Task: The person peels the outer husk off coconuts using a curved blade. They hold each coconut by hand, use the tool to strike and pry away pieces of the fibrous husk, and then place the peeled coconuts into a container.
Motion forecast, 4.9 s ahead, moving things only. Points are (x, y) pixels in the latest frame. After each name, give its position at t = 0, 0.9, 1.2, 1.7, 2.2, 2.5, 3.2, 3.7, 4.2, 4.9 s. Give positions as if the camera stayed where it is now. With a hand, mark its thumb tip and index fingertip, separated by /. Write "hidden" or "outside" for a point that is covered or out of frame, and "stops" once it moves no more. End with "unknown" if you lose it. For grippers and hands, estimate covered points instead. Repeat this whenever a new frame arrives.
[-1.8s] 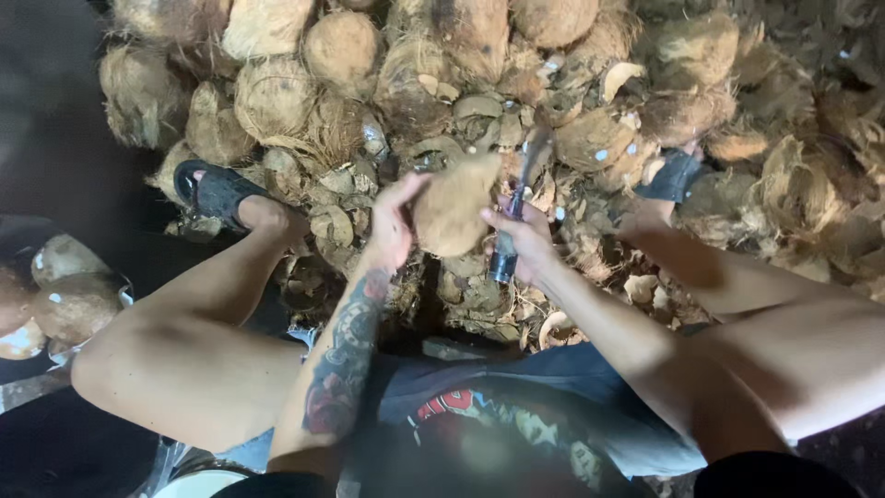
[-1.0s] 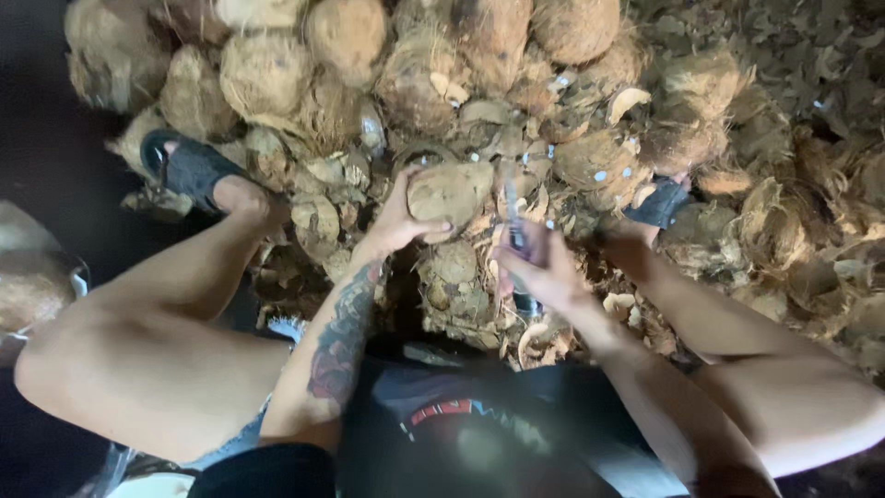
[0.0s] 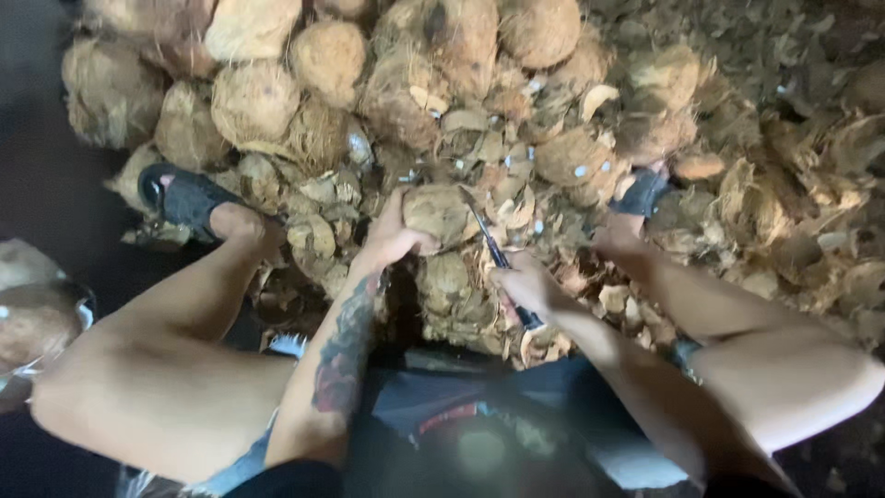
brown coconut with a dark patch: (437, 217) (432, 225) (416, 216) (453, 244) (449, 278) (476, 261) (403, 223) (448, 269) (427, 238) (391, 181)
curved knife with a taped handle: (495, 253) (498, 172) (463, 164) (465, 172) stops
strip of coconut husk: hidden hidden hidden hidden (503, 226) (569, 160) hidden hidden hidden hidden
left hand: (444, 245)/(420, 192) (433, 238)/(410, 197) (370, 191)/(399, 181) (439, 226)/(447, 198) (461, 234)/(486, 188) (449, 270)/(463, 195) (355, 190)/(412, 159) (428, 224)/(435, 232) (394, 198)/(430, 195) (341, 155)/(382, 141)
right hand: (492, 277)/(496, 289) (498, 206)/(507, 190) (472, 209)/(478, 200) (481, 165)/(477, 197) (501, 158)/(488, 203) (608, 82)/(598, 135) (514, 140)/(511, 136) (430, 245)/(437, 236) (709, 103)/(711, 119) (654, 159)/(661, 154)

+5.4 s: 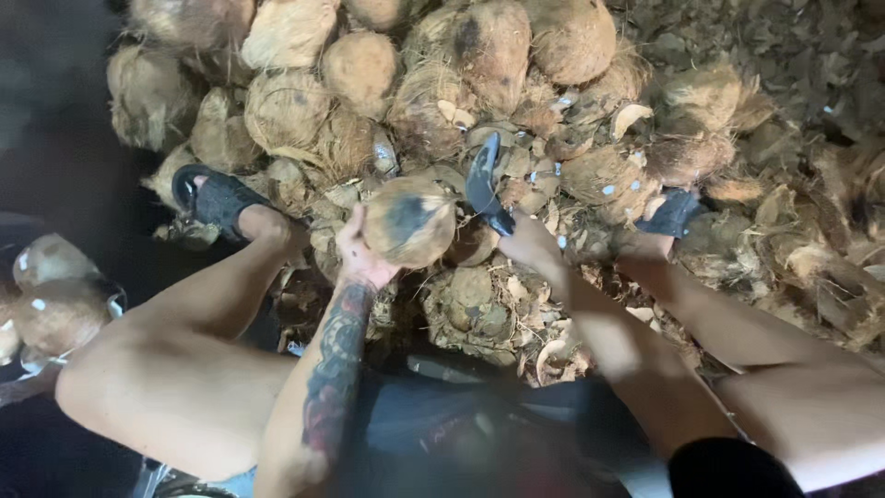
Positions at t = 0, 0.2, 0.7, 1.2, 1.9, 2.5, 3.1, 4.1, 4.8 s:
brown coconut with a dark patch: (408, 221) (417, 228) (413, 228) (425, 229) (420, 224) (412, 217) (405, 238) (398, 223) (417, 238)
curved knife with a taped handle: (492, 208) (525, 236) (488, 317) (487, 317) (498, 330) (499, 309) (500, 317) (481, 304) (519, 307)
left hand: (360, 198)/(395, 185) (382, 203)/(405, 200) (378, 202)/(396, 196) (407, 207)/(403, 200) (379, 200)/(401, 194) (371, 198)/(415, 197) (357, 194)/(409, 203) (368, 201)/(397, 201) (383, 204)/(412, 206)
right hand: (496, 247)/(501, 234) (504, 266)/(510, 274) (497, 336)/(498, 345) (488, 334)/(501, 363) (487, 367)/(486, 367) (503, 333)/(502, 330) (503, 329)/(505, 335) (479, 327)/(480, 334) (512, 330)/(511, 340)

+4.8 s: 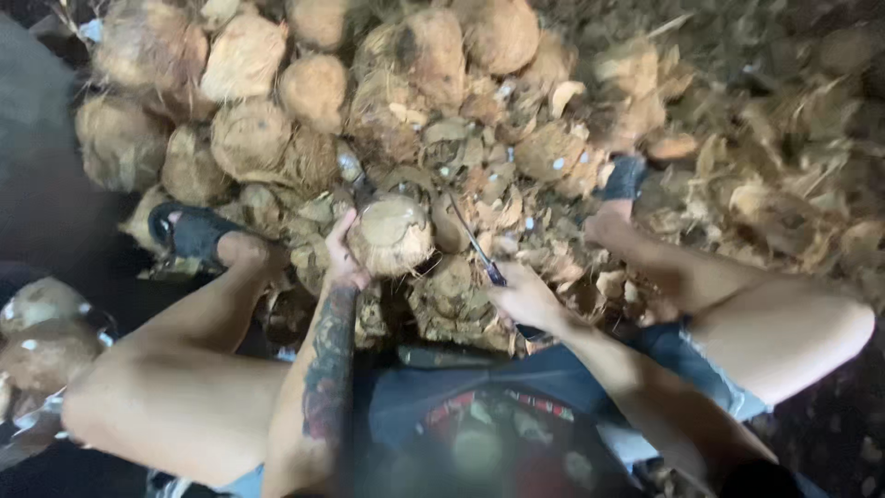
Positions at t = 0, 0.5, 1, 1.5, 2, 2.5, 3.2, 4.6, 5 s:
brown coconut with a dark patch: (391, 234) (374, 222) (387, 224) (380, 224) (382, 216) (386, 224) (376, 220) (381, 233) (365, 225)
curved knife with a taped handle: (483, 259) (472, 267) (462, 272) (449, 271) (475, 268) (636, 349) (516, 197) (735, 318) (473, 275)
left hand: (353, 206)/(382, 206) (326, 201)/(358, 190) (351, 203)/(375, 202) (350, 201)/(366, 197) (343, 203)/(372, 204) (347, 203)/(373, 199) (333, 203)/(368, 196) (327, 217)/(371, 200) (318, 211)/(356, 192)
right hand: (490, 299)/(492, 308) (478, 309)/(486, 325) (475, 312)/(481, 316) (460, 311)/(465, 303) (452, 307)/(450, 299) (480, 300)/(482, 301) (465, 276)/(473, 259) (513, 332)/(513, 321) (471, 302)/(475, 318)

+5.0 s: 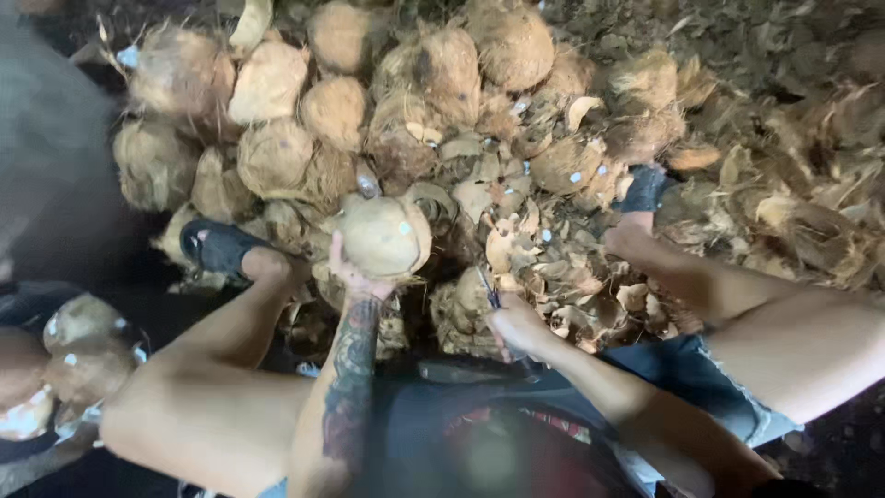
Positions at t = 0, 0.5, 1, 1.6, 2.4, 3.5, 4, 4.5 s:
brown coconut with a dark patch: (383, 237) (397, 232) (404, 243) (415, 237) (388, 231) (392, 229) (390, 239) (397, 240)
curved knife with a taped handle: (489, 288) (487, 305) (462, 282) (472, 284) (587, 205) (611, 370) (616, 312) (536, 236)
left hand: (339, 223)/(375, 204) (350, 213)/(379, 200) (380, 217)/(400, 216) (389, 215)/(405, 218) (349, 217)/(376, 206) (366, 210)/(379, 206) (357, 221)/(380, 218) (363, 220)/(386, 214)
right hand: (486, 315)/(491, 331) (474, 319)/(471, 295) (492, 309)/(495, 321) (493, 321)/(496, 306) (506, 292)/(517, 277) (488, 311)/(500, 313) (483, 305)/(485, 299) (488, 303)/(496, 305)

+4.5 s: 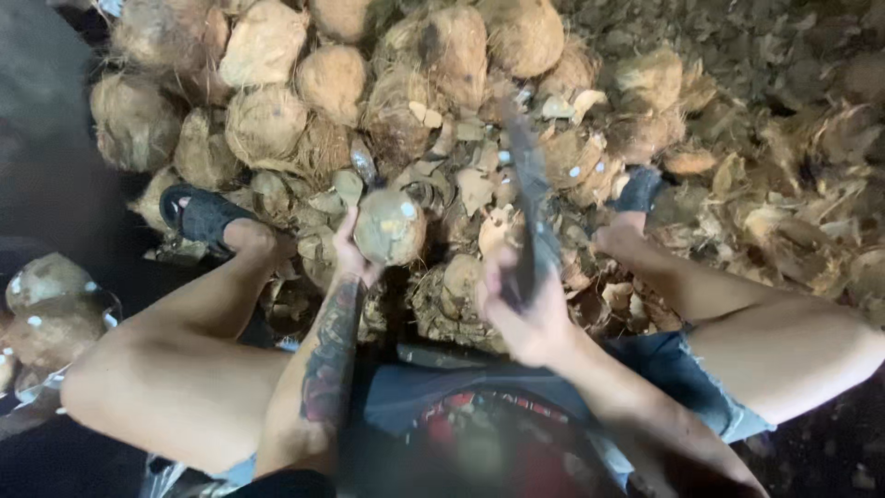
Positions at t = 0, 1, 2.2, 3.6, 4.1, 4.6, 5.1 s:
brown coconut with a dark patch: (389, 228) (409, 232) (392, 228) (391, 222) (391, 247) (359, 214) outside
curved knife with a taped handle: (532, 228) (461, 275) (490, 248) (464, 270) (479, 186) (487, 210) (487, 210)
left hand: (354, 206)/(378, 201) (383, 206)/(397, 207) (351, 211)/(378, 200) (351, 196)/(377, 190) (361, 221)/(382, 218) (319, 189)/(347, 179) outside
right hand: (482, 295)/(490, 298) (469, 331)/(475, 332) (469, 322)/(481, 317) (463, 313)/(464, 304) (480, 220)/(487, 194) (422, 196)/(427, 174) outside

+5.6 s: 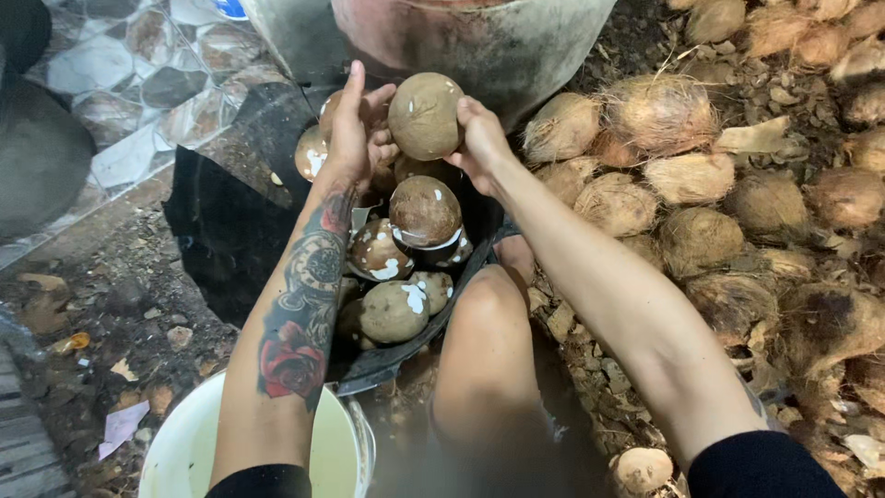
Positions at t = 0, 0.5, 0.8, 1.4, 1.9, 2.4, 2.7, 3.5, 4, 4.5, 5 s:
curved knife with a taped handle: (740, 462) (740, 462) (740, 462) (700, 420) outside outside outside outside outside outside outside
fibrous oval brown coconut: hidden hidden hidden hidden hidden (647, 417) (647, 417) (647, 417) (655, 425) (697, 424) (668, 373)
left hand: (357, 68)/(399, 89) (397, 59)/(406, 57) (564, 69)/(578, 65) (739, 354)/(718, 340) (752, 452)/(761, 451) (660, 387)/(692, 413) (599, 350)/(605, 326) (611, 411)/(601, 399) (709, 412)/(670, 408) (742, 395)/(723, 392) (690, 337)/(684, 351)
right hand: (462, 101)/(446, 97) (506, 109)/(505, 112) (755, 239)/(748, 243) (670, 464)/(687, 448) (851, 497)/(850, 496) outside (710, 424)/(702, 434) (695, 454)/(714, 448) (662, 449)/(680, 415) (770, 439)/(747, 419) (834, 490)/outside

